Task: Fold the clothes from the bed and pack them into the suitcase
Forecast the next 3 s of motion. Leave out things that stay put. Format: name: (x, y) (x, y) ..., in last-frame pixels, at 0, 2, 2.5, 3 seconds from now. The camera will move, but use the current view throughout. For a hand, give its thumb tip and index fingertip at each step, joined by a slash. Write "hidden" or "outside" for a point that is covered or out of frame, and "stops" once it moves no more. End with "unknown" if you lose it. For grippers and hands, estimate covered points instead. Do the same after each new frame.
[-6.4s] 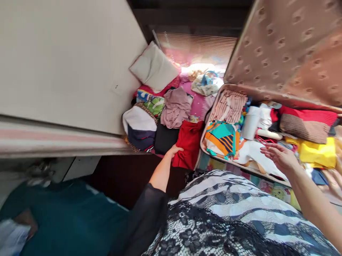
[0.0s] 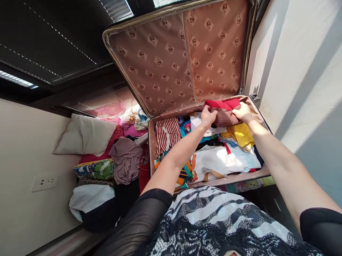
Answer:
red and brown knit sweater: (224, 112) (233, 113) (229, 122) (225, 122)
yellow garment: (242, 134) (242, 134) (255, 135) (253, 129)
left hand: (214, 112)/(211, 111) (244, 110)/(237, 102) (236, 125)/(233, 114) (230, 125)/(228, 115)

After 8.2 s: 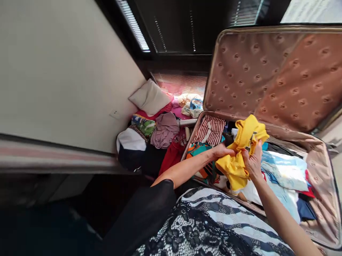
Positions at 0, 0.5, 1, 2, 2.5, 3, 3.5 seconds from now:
red and brown knit sweater: hidden (140, 146) (139, 156) (148, 159) stops
yellow garment: (242, 151) (183, 147) (156, 156) (161, 155) stops

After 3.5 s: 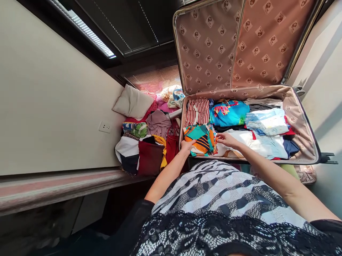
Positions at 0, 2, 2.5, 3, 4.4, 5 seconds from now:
teal and orange patterned garment: (199, 140) (126, 151) (147, 156) (147, 153) stops
red and white striped garment: (198, 112) (198, 112) (198, 112) (198, 112) (204, 126) (224, 120)
left hand: (197, 140)/(191, 139) (121, 154)/(122, 152) (142, 155)/(134, 152) unknown
right hand: (215, 141)/(214, 140) (219, 140)/(220, 139) (219, 140)/(221, 139) (213, 136)/(213, 135) (203, 121)/(201, 118) (226, 122)/(227, 117)

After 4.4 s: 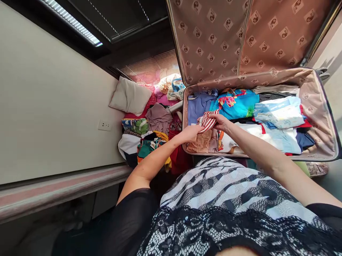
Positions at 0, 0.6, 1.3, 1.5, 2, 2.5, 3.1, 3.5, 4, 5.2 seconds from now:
red and white striped garment: (208, 121) (231, 114) (239, 137) (243, 139) (243, 141) (239, 139) (241, 138) (240, 138) (240, 137) hidden
pale pink garment: (202, 142) (202, 142) (202, 142) (202, 142) (202, 142) (202, 142) (199, 138) (198, 140) (199, 140) (226, 131)
left hand: (195, 134)/(204, 132) (212, 130)/(222, 125) (237, 138)/(236, 127) (238, 142)/(236, 136) (238, 142)/(236, 131) (214, 131)/(221, 128) (205, 146)/(205, 147) (201, 142)/(207, 130) (202, 142)/(205, 134) (213, 128)/(212, 122)
right hand: (206, 115)/(205, 112) (234, 117)/(234, 111) (259, 142)/(259, 138) (262, 147)/(262, 143) (260, 150)/(260, 144) (236, 141)/(231, 131) (235, 143)/(231, 134) (235, 143)/(232, 134) (235, 143)/(231, 133) (246, 138)/(244, 131)

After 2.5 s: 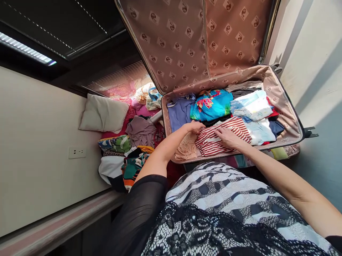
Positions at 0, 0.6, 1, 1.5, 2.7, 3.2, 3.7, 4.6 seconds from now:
red and white striped garment: (223, 137) (225, 136) (224, 136) (224, 135) hidden hidden (227, 137) (230, 134)
pale pink garment: (186, 147) (182, 146) (182, 149) (183, 150) (208, 141) (230, 143) (216, 143) (221, 135)
left hand: (199, 134)/(205, 130) (193, 152)/(193, 152) (189, 148)/(193, 134) (189, 147)/(191, 139) (195, 134)/(193, 128) (221, 141)/(221, 131) (223, 140)/(224, 135) (227, 142)/(228, 140)
right hand: (221, 141)/(214, 132) (221, 142)/(216, 134) (221, 142)/(216, 134) (221, 142)/(216, 133) (229, 135)/(226, 129) (246, 139)/(242, 131) (237, 140)/(226, 126) (231, 129)/(226, 124)

